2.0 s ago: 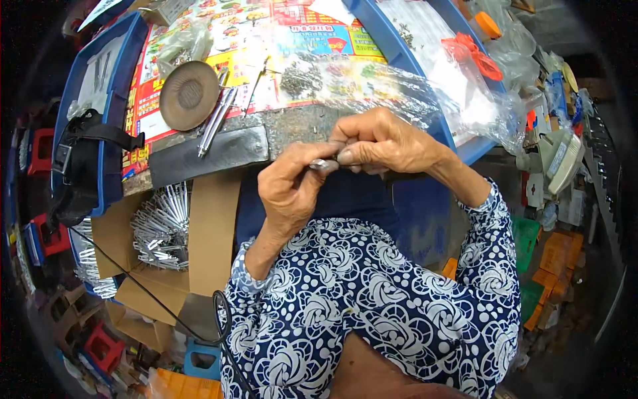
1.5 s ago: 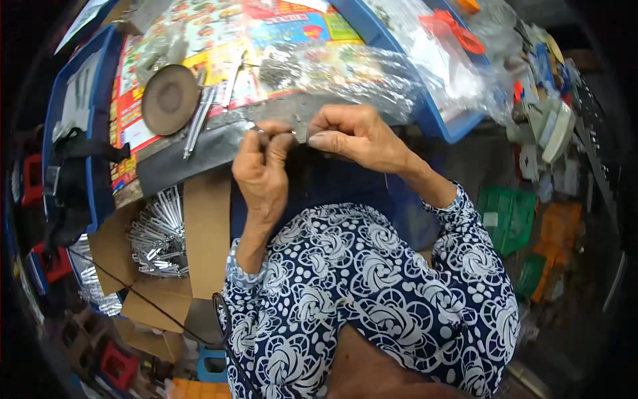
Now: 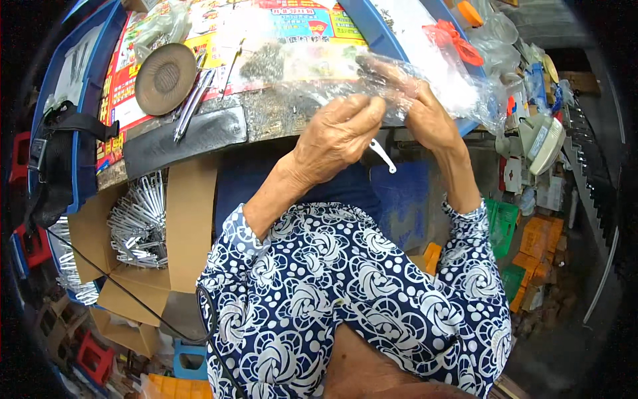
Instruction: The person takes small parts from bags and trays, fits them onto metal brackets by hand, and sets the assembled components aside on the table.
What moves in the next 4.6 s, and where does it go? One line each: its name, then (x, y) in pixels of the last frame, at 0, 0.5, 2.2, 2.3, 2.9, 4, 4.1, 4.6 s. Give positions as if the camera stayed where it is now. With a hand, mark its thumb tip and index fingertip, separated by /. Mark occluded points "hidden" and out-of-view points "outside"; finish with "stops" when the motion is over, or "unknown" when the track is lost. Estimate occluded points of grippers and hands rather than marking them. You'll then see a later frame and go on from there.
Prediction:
slim silver metal bracket: (373, 143) (367, 148) (272, 55) (270, 56) (262, 67) (259, 71) (256, 72) (237, 77)
long clear plastic bag: (374, 85) (340, 105) (372, 74) (370, 75) (391, 79) stops
left hand: (367, 131)/(373, 116) (371, 150)/(380, 141) (288, 58)/(289, 66) (286, 58)/(287, 66) (281, 55)/(284, 56) (280, 67)/(277, 57) (277, 67)/(276, 58) (260, 62)/(259, 58)
right hand: (386, 90)/(369, 62) (359, 122)/(330, 94) (385, 84)/(377, 78) (394, 81)/(386, 77) (327, 69)/(320, 64) (282, 54)/(286, 68) (279, 54)/(281, 68) (274, 63)/(269, 63)

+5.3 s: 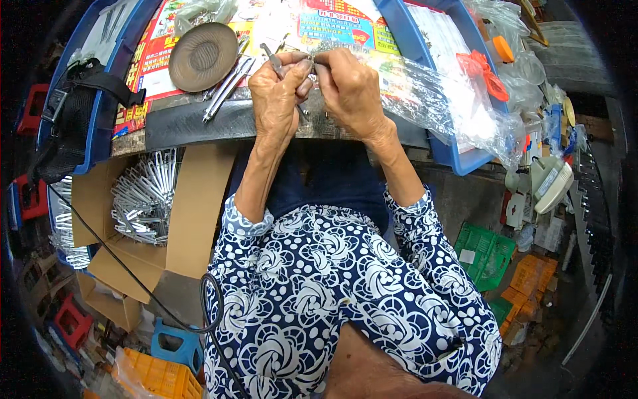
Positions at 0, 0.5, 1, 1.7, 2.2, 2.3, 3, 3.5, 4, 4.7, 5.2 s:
slim silver metal bracket: (280, 71) (283, 73) (284, 78) (287, 82) (288, 81) (288, 79) (304, 74) (308, 90) (305, 73) (312, 68) (318, 74)
left hand: (306, 62)/(303, 58) (311, 65)/(306, 60) (313, 67)/(309, 63) (312, 66)/(310, 63) (315, 67)/(312, 65) (314, 68)/(311, 62) (307, 72)/(316, 56) (305, 65)/(307, 66) (305, 65)/(302, 62) (311, 73)/(306, 65) (317, 77)/(309, 69)
right hand: (322, 67)/(323, 62) (325, 67)/(327, 64) (323, 70)/(323, 66) (326, 67)/(322, 65) (326, 67)/(322, 66) (327, 66)/(324, 64) (349, 60)/(343, 60) (333, 62)/(332, 70) (317, 59)/(314, 64) (327, 64)/(322, 67) (327, 66)/(322, 67)

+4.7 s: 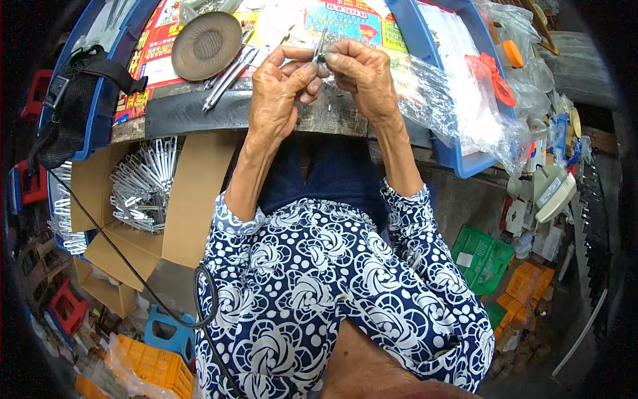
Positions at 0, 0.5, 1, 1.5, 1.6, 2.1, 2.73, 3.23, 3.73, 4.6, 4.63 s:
slim silver metal bracket: (317, 60) (322, 65) (326, 63) (327, 73) (327, 74) (317, 74) (319, 73) (321, 72) (325, 66) (310, 59) (310, 60)
left hand: (316, 64)/(311, 56) (321, 69)/(314, 61) (325, 71)/(313, 66) (327, 72)/(314, 71) (326, 74)/(313, 72) (322, 80)/(315, 66) (324, 80)/(314, 54) (325, 81)/(315, 56) (324, 80)/(312, 60) (305, 72)/(309, 53) (304, 72)/(309, 53)
right hand: (332, 56)/(327, 59) (332, 58)/(327, 59) (336, 59)/(330, 60) (328, 62)/(329, 64) (324, 63)/(327, 65) (323, 59)/(329, 66) (337, 51)/(337, 63) (332, 45)/(334, 63) (336, 38)/(332, 54) (327, 47)/(322, 57) (326, 47)/(321, 57)

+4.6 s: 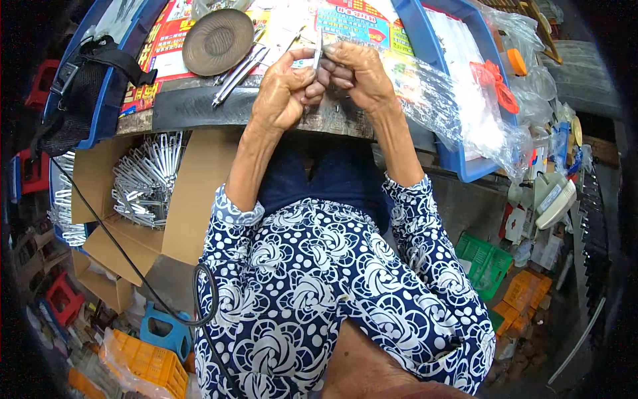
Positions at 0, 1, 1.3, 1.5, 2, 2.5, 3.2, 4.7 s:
slim silver metal bracket: (317, 60) (311, 70) (311, 70) (310, 70) (310, 59) (307, 59) (296, 69) (292, 67)
left hand: (311, 72)/(316, 54) (303, 70)/(312, 53) (305, 69)/(311, 53) (304, 71)/(311, 53) (312, 69)/(314, 54) (310, 67)/(310, 57) (295, 64)/(300, 57) (290, 67)/(291, 49)
right hand: (333, 48)/(328, 58) (327, 51)/(324, 58) (327, 51)/(325, 59) (326, 51)/(325, 59) (323, 51)/(324, 60) (321, 53)/(320, 57) (333, 27)/(332, 32) (335, 23)/(341, 27)

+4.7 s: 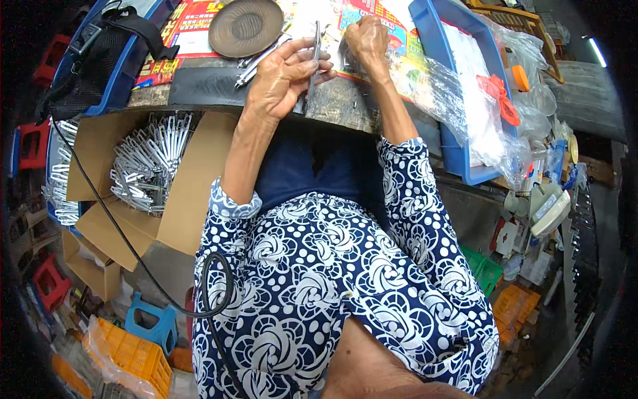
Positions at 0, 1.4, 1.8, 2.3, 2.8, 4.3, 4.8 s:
slim silver metal bracket: (314, 62) (309, 71) (315, 66) (328, 83) (324, 81) (322, 72) (323, 76)
left hand: (312, 61)/(315, 44) (315, 66)/(311, 55) (316, 76)/(312, 67) (323, 76)/(330, 71) (324, 86)/(321, 76) (322, 100)/(326, 88) (323, 101)/(326, 91)
right hand: (355, 26)/(360, 31) (323, 27)/(327, 43) (325, 43)/(327, 53) (336, 46)/(346, 58) (337, 47)/(347, 64) (323, 49)/(324, 50) (333, 65)/(339, 67)

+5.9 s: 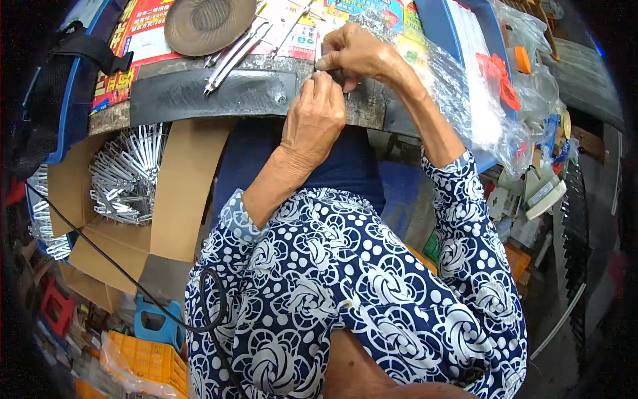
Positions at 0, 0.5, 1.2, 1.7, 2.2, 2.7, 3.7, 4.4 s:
slim silver metal bracket: (319, 66) (317, 63) (351, 77) (338, 65) (290, 63) (276, 63) (288, 58) (281, 60)
left hand: (328, 100)/(327, 84) (324, 97)/(324, 83) (361, 115)/(358, 98) (347, 104)/(346, 88) (290, 85)/(296, 77) (276, 81)/(280, 76) (286, 79)/(290, 73) (279, 79)/(285, 72)
right hand: (317, 63)/(333, 66) (316, 59)/(327, 62) (354, 75)/(362, 82) (338, 59)/(347, 67) (356, 167)/(355, 166) (503, 290)/(499, 291) (502, 301)/(500, 295) (504, 300)/(501, 289)

